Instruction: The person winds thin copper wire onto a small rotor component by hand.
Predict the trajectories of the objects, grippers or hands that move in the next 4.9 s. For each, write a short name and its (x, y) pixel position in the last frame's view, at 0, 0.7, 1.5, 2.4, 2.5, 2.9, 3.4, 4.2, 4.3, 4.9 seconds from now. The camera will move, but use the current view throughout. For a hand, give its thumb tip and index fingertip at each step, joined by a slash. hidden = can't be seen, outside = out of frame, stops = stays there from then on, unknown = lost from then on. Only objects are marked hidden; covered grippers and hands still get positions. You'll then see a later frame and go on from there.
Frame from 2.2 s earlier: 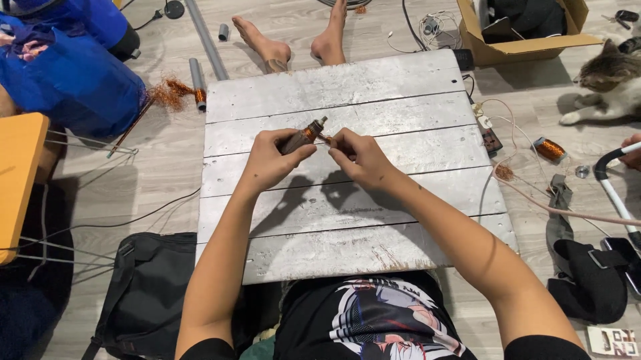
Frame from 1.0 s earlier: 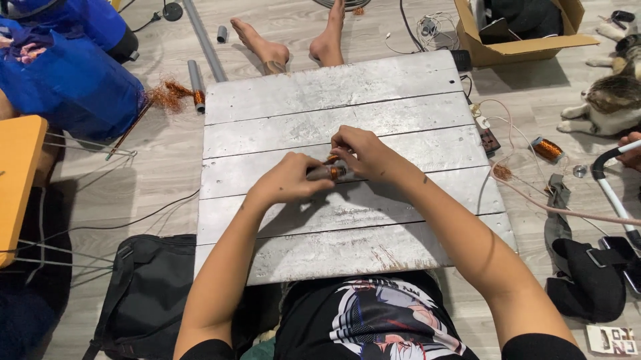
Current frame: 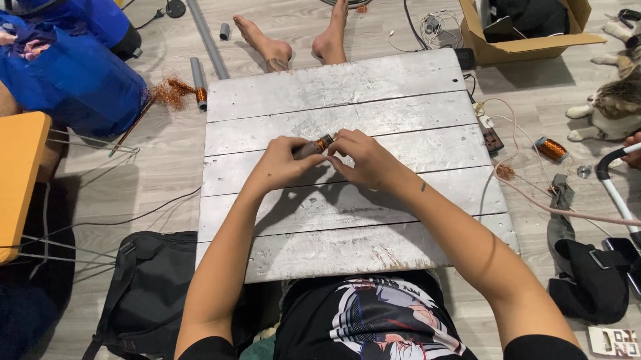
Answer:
small rotor with copper windings: (314, 148) (318, 175) (312, 143) (282, 133) (282, 134) (278, 130) (269, 123) (224, 121) (210, 121) (165, 139)
thin metal rod wrapped in copper wire: hidden hidden (351, 161) (351, 161) (351, 161) (351, 161) (344, 152) (372, 136) (376, 134) (404, 111)
left hand: (319, 161)/(313, 154) (323, 188)/(324, 181) (318, 146)/(322, 145) (293, 133)/(287, 130) (291, 134)/(285, 131) (288, 131)/(282, 128) (275, 126)/(278, 122) (212, 108)/(224, 108) (198, 109)/(208, 107) (147, 128)/(157, 128)
right hand: (329, 157)/(330, 154) (333, 154)/(333, 156) (331, 153)/(332, 152) outside outside (343, 202)/(352, 208) (344, 155)/(347, 147) (376, 140)/(375, 134) (379, 137)/(379, 132) (409, 110)/(408, 108)

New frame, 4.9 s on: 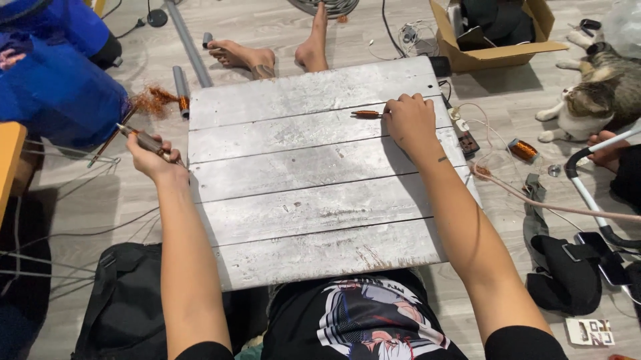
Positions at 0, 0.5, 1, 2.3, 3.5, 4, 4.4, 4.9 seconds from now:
small rotor with copper windings: (147, 143) (150, 151) (184, 152) (271, 116) (288, 114) (290, 114) (291, 112) (301, 115)
thin metal rod wrapped in copper wire: (386, 115) (396, 106) (360, 128) (401, 96) stops
black smartphone: hidden hidden (483, 229) (484, 209) (494, 197) (502, 195) (504, 206) (504, 206)
left hand: (129, 132)/(139, 132) (131, 143)/(142, 142) (171, 142)/(176, 139) (265, 104)/(273, 103) (285, 103)/(293, 101) (287, 102)/(294, 102) (288, 100)/(296, 101) (301, 110)/(307, 109)
right hand: (390, 115)/(389, 113) (400, 105)/(399, 103) (362, 129)/(363, 125) (476, 216)/(495, 201) (506, 225)/(500, 203) (488, 221)/(501, 205) (533, 198)/(533, 197) (569, 266)/(542, 235)

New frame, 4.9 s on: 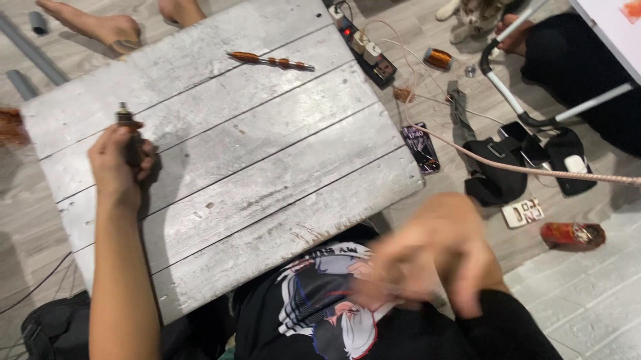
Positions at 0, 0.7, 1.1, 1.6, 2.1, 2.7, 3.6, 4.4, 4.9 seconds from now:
small rotor with copper windings: (130, 138) (127, 151) (114, 165) (120, 190) (173, 176) (123, 166) (188, 179) (160, 160) (150, 162)
left hand: (124, 132)/(137, 126) (136, 147)/(137, 137) (122, 159)/(129, 154) (121, 190)/(147, 199) (199, 192)/(185, 188) (146, 168)/(116, 159) (197, 186)/(185, 167) (170, 162)/(164, 153) (169, 163)/(153, 146)
right hand: (450, 301)/(407, 289) (140, 178)/(164, 143) (161, 171)/(154, 161) (182, 165)/(183, 161) (178, 165)/(178, 164) (169, 163)/(172, 165) (188, 149)/(183, 148) (181, 167)/(179, 164) (182, 166)/(175, 162)

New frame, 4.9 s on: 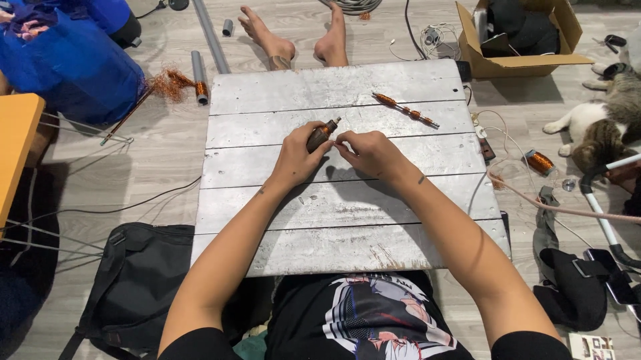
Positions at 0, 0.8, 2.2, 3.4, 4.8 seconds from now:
small rotor with copper windings: (319, 136) (316, 135) (330, 165) (324, 145) (323, 142)
left hand: (333, 142)/(325, 126) (322, 137)/(327, 138) (330, 167)/(332, 152) (323, 141)/(318, 132) (323, 137)/(326, 133)

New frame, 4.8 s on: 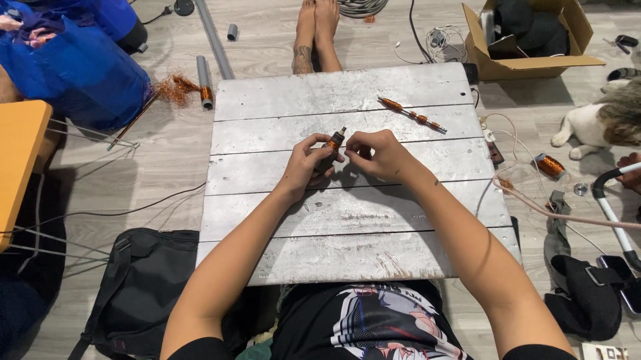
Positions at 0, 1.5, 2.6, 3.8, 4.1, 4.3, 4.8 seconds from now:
small rotor with copper windings: (330, 151) (334, 156) (337, 160) (344, 173) (340, 166) (338, 164) (334, 165)
thin metal rod wrapped in copper wire: (412, 114) (403, 128) (375, 126) (357, 137) (351, 139) stops
left hand: (329, 147)/(332, 142) (334, 147)/(334, 138) (337, 150)/(341, 144) (351, 166)/(349, 162) (342, 157)/(349, 157) (341, 152)/(350, 157) (346, 166)/(345, 174)
right hand: (350, 154)/(349, 152) (355, 154)/(355, 155) (348, 157)/(355, 155) (354, 155)/(356, 155) (353, 157)/(354, 155) (353, 159)/(352, 156) (356, 168)/(349, 165)

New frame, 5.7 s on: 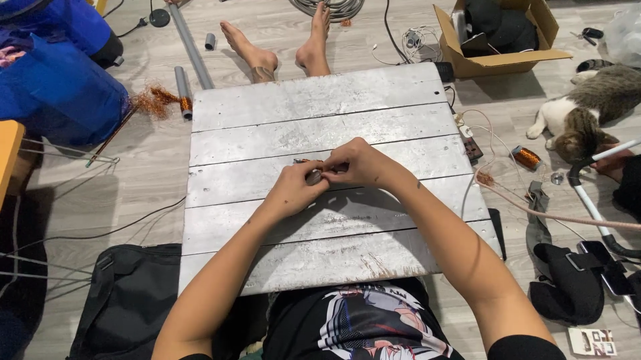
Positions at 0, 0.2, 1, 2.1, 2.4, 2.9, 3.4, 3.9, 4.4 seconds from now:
small rotor with copper windings: (314, 177) (313, 170) (309, 162) (314, 177) (308, 163) (313, 173) (315, 177) (304, 162) (298, 181)
thin metal rod wrapped in copper wire: (329, 166) (336, 164) (328, 168) (329, 186) (330, 191) (331, 188) (353, 191) stops
left hand: (331, 179)/(325, 177) (329, 175)/(324, 167) (313, 161)/(320, 160) (326, 171)/(327, 166) (314, 161)/(321, 162) (323, 183)/(320, 162) (326, 183)/(316, 170) (309, 163)/(297, 148) (302, 183)/(300, 157)
right hand: (326, 177)/(324, 171) (327, 172)/(328, 168) (324, 163)/(324, 159) (326, 162)/(323, 158) (325, 168)/(331, 165) (331, 166)/(333, 163) (325, 162)/(322, 158) (323, 166)/(319, 165) (320, 174)/(317, 173)

